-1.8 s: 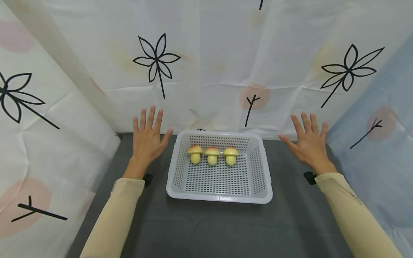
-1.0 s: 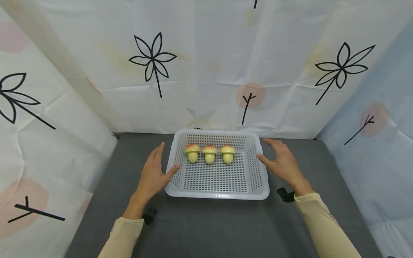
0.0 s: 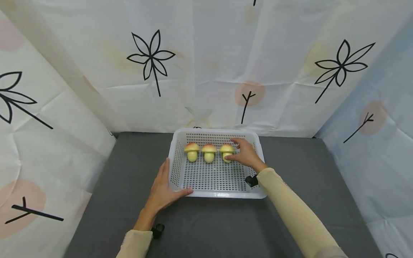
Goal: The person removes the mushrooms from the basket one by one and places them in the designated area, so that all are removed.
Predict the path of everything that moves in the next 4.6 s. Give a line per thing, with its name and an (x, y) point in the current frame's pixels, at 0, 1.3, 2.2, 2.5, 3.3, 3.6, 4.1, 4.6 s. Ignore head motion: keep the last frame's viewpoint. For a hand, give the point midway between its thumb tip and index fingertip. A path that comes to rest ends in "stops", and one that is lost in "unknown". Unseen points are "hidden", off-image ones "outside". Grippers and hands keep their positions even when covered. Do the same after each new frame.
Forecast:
yellow toy mushroom with red cap: (227, 152) (227, 152) (232, 143) (239, 142) (274, 144) (280, 147) (276, 156) (275, 158)
right hand: (227, 149) (227, 153) (231, 144) (238, 144) (274, 144) (280, 147) (277, 156) (275, 159)

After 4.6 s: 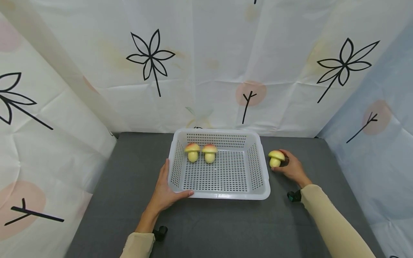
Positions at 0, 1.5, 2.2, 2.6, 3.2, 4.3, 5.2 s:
yellow toy mushroom with red cap: (276, 158) (269, 157) stops

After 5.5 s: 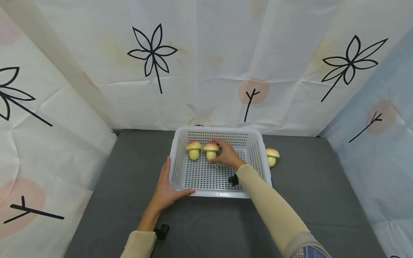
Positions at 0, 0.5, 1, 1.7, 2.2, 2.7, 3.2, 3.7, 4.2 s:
yellow toy mushroom with red cap: (211, 150) (211, 150) (210, 148) (223, 142) (236, 143) (256, 141) (278, 142) (292, 148) (291, 156)
right hand: (209, 151) (210, 152) (209, 150) (222, 143) (235, 145) (256, 143) (277, 143) (291, 148) (291, 157)

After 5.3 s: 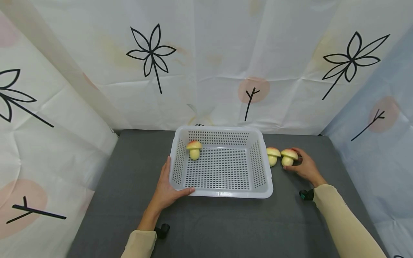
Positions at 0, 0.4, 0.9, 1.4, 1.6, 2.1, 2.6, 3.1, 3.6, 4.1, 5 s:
right hand: (289, 158) (289, 157) (292, 152) (287, 144) (280, 140) (260, 137) (236, 138) (219, 140) (204, 144) (195, 147) (191, 153)

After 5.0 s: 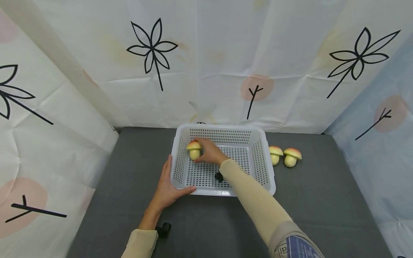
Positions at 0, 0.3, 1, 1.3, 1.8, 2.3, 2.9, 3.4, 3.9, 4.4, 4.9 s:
yellow toy mushroom with red cap: (194, 149) (193, 150) (193, 151) (194, 150) (200, 146) (210, 144) (226, 142) (241, 141) (258, 140) (276, 142) (295, 144)
right hand: (192, 151) (191, 152) (191, 153) (193, 152) (199, 147) (208, 146) (226, 143) (240, 142) (258, 142) (276, 143) (296, 145)

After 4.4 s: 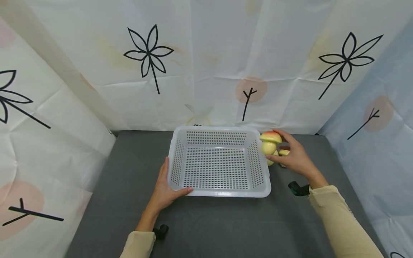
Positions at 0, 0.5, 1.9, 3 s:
yellow toy mushroom with red cap: (270, 142) (289, 144) (304, 159) (304, 160)
right hand: (270, 143) (290, 145) (305, 161) (305, 161)

